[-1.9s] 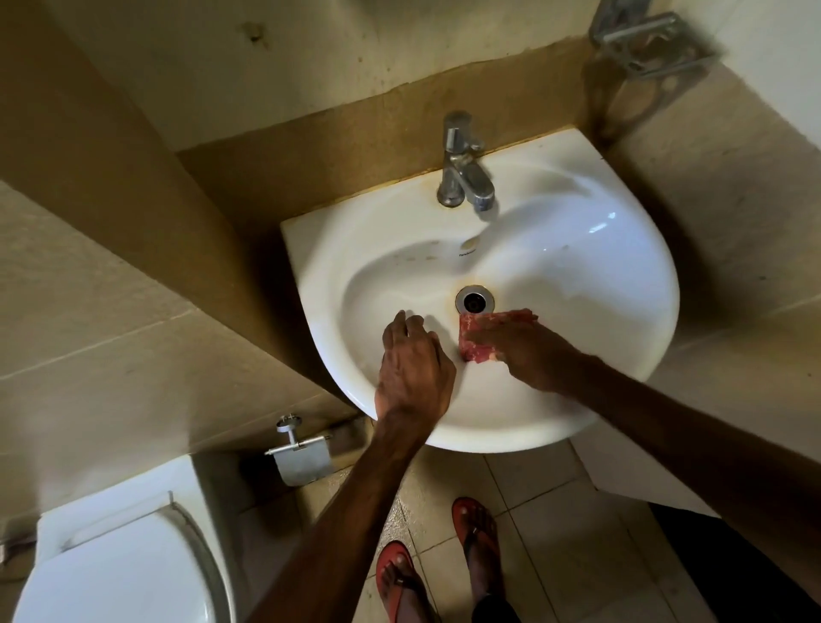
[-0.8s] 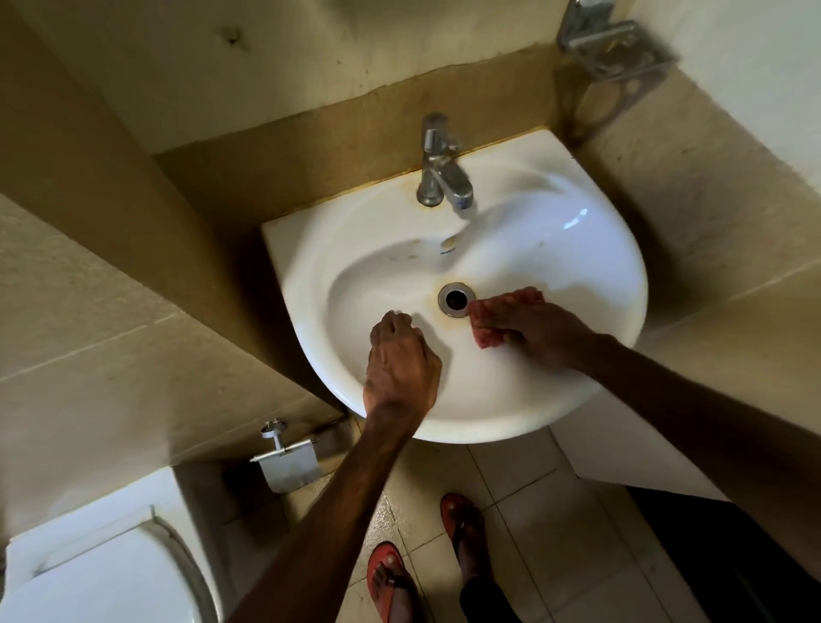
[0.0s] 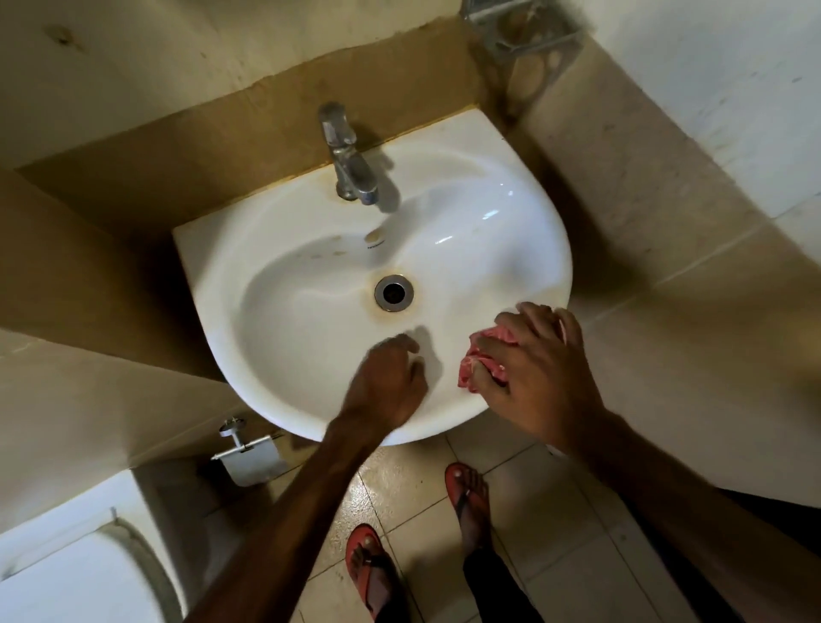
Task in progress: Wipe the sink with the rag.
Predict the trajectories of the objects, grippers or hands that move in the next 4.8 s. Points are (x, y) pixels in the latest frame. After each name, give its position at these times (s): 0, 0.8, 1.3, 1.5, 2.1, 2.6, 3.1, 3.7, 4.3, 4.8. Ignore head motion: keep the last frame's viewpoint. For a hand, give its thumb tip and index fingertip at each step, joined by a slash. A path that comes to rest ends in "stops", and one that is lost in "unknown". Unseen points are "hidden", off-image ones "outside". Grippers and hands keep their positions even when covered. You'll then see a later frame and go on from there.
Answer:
red checkered rag: (490, 356) (539, 239) (542, 287) (540, 264) (549, 242) (530, 308) (516, 218) (486, 319) (486, 267) (480, 238)
left hand: (418, 359)/(416, 349) (467, 341)/(461, 321) (465, 343)/(461, 324) (465, 343)/(464, 324) (461, 349)/(457, 312) (459, 353)/(458, 321) (460, 351)/(460, 311) (434, 347)/(427, 334) (411, 364)/(415, 334) (410, 360)/(421, 340)
right hand: (483, 363)/(490, 347) (527, 257)/(573, 207) (516, 305)/(579, 258) (523, 286)/(575, 235) (532, 262)/(581, 222) (508, 316)/(559, 279) (514, 245)/(526, 175) (476, 338)/(463, 331) (493, 291)/(463, 283) (497, 275)/(469, 263)

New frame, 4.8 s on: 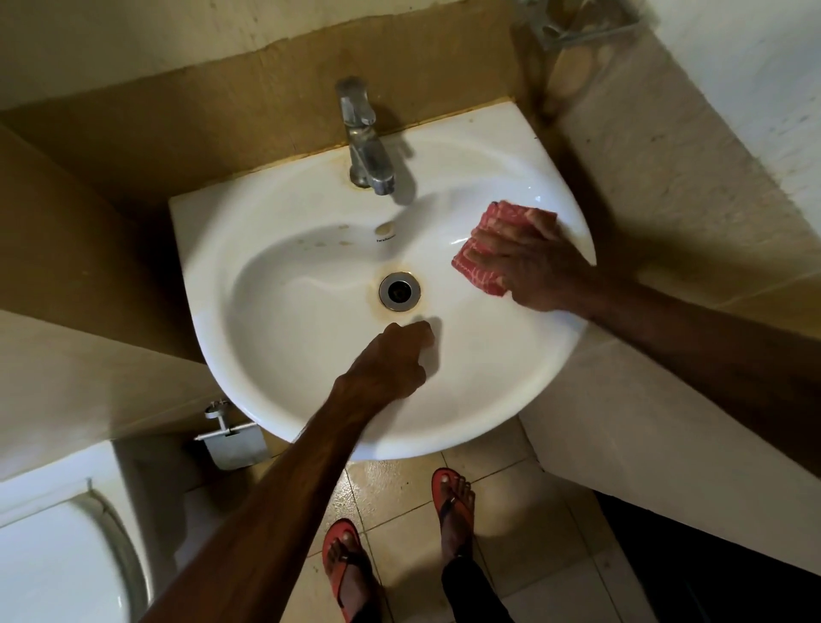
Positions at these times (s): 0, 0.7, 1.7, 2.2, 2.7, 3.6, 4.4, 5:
red checkered rag: (500, 243) (493, 235) (420, 289) (436, 272) (477, 248) (552, 225) (519, 181) (494, 159)
left hand: (412, 367)/(426, 346) (382, 355)/(389, 327) (368, 340)/(369, 326) (355, 337)/(357, 319) (363, 342)/(359, 321) (426, 320)/(429, 299) (461, 228)/(466, 160) (445, 210)/(454, 148)
right hand: (515, 285)/(485, 268) (518, 277)/(475, 265) (410, 326)/(385, 299) (410, 295)/(400, 274) (464, 278)/(451, 256) (535, 267)/(525, 248) (523, 204)/(530, 153) (503, 169)/(518, 128)

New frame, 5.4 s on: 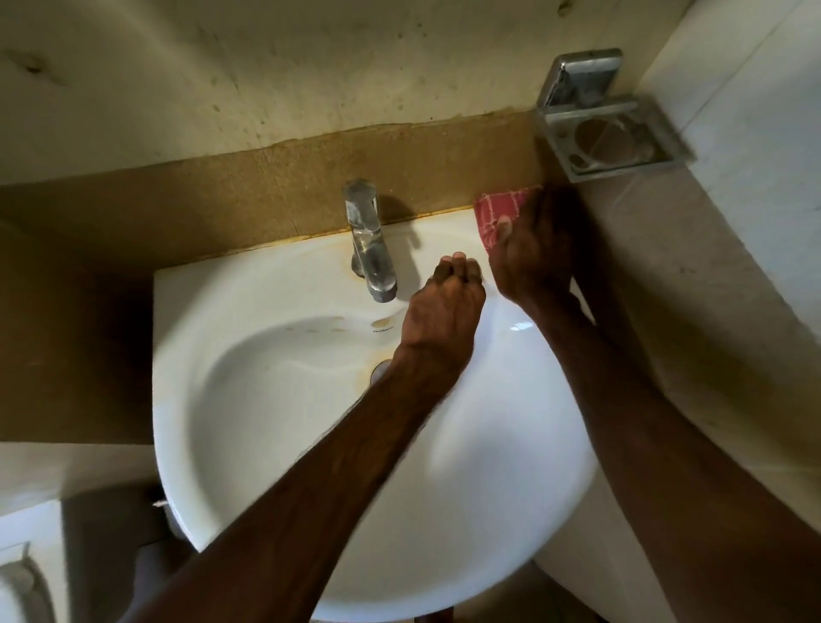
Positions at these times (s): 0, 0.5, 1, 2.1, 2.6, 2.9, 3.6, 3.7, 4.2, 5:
red checkered rag: (508, 218) (502, 217) (494, 217) (507, 232) (431, 271) (363, 311) (520, 240) (505, 252) (417, 303) (391, 319)
left hand: (454, 306)/(469, 246) (417, 376)/(419, 319) (335, 330)/(335, 278) (343, 344)/(347, 282) (312, 314)/(342, 265) (324, 303)/(346, 283) (335, 353)/(355, 299) (342, 355)/(359, 297) (379, 316)/(372, 299) (327, 308)/(364, 283)
right hand: (504, 221)/(538, 195) (487, 233)/(530, 198) (469, 239)/(526, 201) (507, 246)/(520, 209) (414, 290)/(418, 252) (357, 348)/(334, 305) (535, 247)/(539, 214) (511, 272)/(515, 232) (353, 342)/(384, 316) (386, 302)/(404, 314)

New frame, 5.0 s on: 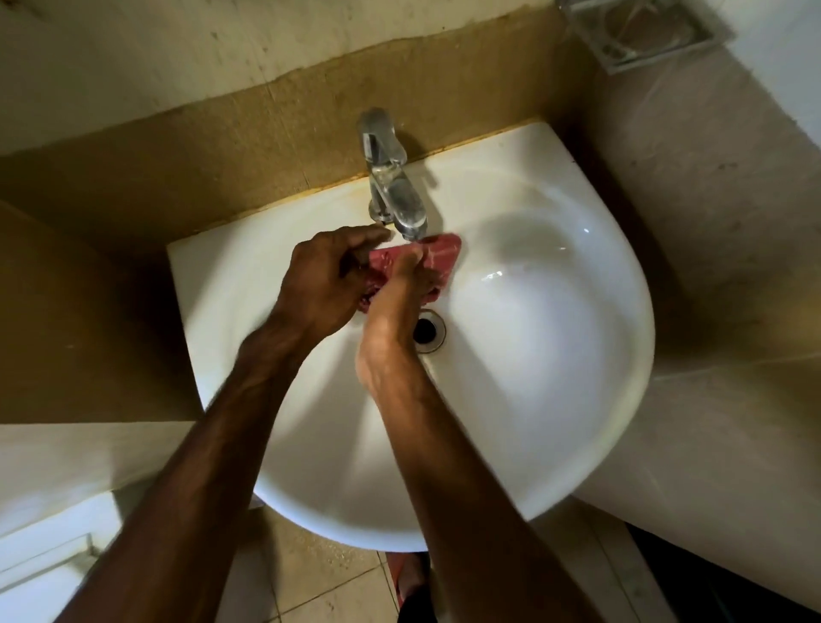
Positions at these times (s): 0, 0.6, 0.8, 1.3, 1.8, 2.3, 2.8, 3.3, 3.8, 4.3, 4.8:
red checkered rag: (413, 270) (501, 227) (520, 195) (582, 267) (490, 236) (430, 246) (550, 228) (566, 277) (572, 345) (491, 469) (648, 502)
left hand: (351, 262)/(385, 232) (354, 285)/(392, 243) (362, 288)/(395, 242) (363, 296)/(395, 242) (368, 293)/(387, 237) (374, 303)/(378, 235) (424, 321)/(413, 239) (407, 317)/(414, 237) (399, 325)/(412, 242) (444, 455)/(426, 427) (451, 588)/(485, 495)
right hand: (407, 251)/(423, 264) (471, 249)/(503, 206) (510, 235)/(509, 172) (593, 309)/(559, 259) (512, 257)/(457, 251) (454, 249)/(399, 251) (560, 259)/(539, 205) (562, 307)/(549, 279) (567, 370)/(568, 361) (507, 463)/(505, 450) (721, 446)/(613, 446)

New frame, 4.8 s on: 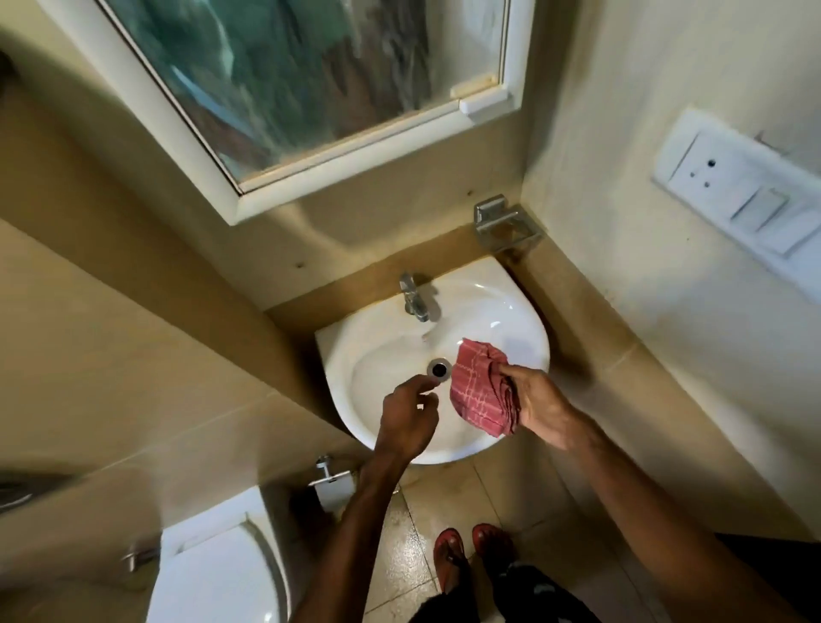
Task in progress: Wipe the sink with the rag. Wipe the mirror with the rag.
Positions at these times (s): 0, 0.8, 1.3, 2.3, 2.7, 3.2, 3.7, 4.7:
red checkered rag: (484, 387) outside hidden hidden hidden hidden hidden hidden
left hand: (428, 400)/(438, 384) (150, 46)/outside unknown
right hand: (496, 368)/(476, 374) (305, 8)/outside unknown

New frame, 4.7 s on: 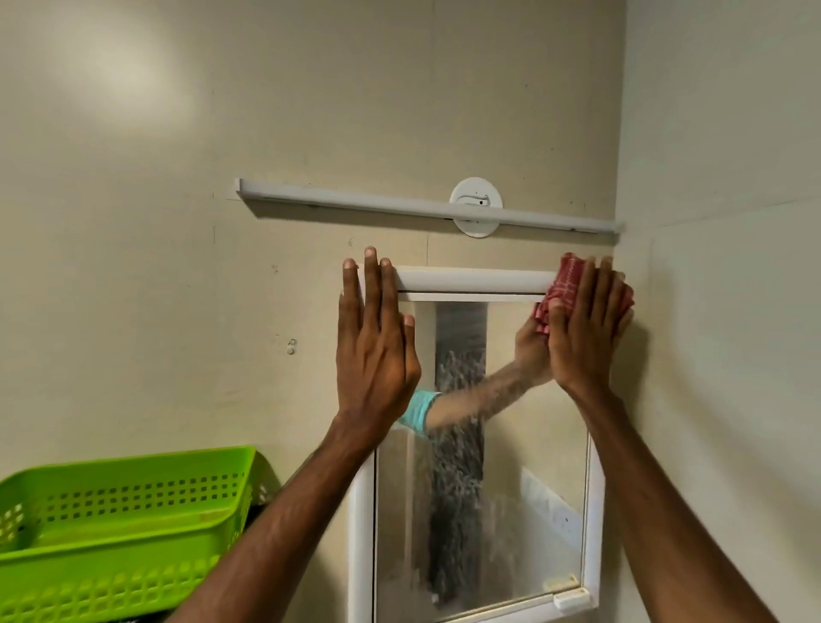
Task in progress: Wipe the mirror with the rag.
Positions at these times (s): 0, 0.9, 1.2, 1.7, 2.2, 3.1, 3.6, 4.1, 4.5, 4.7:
red checkered rag: (580, 297) (584, 318) (580, 359) (471, 356) (428, 377) (389, 289) (400, 355) (393, 433) (393, 461) (410, 447)
left hand: (403, 317)/(380, 265) (405, 318)/(385, 268) (404, 319)/(383, 269) (387, 317)/(369, 269) (366, 317)/(363, 267) (343, 307)/(330, 256) (351, 326)/(347, 278) (364, 354)/(350, 302) (367, 380)/(351, 325) (381, 382)/(354, 333)
right hand: (564, 298)/(599, 266) (570, 318)/(603, 281) (566, 364)/(598, 327) (449, 373)/(474, 322) (405, 405)/(417, 346) (352, 309)/(377, 256) (347, 383)/(377, 326) (345, 462)/(373, 404) (345, 489)/(372, 432) (356, 493)/(378, 431)

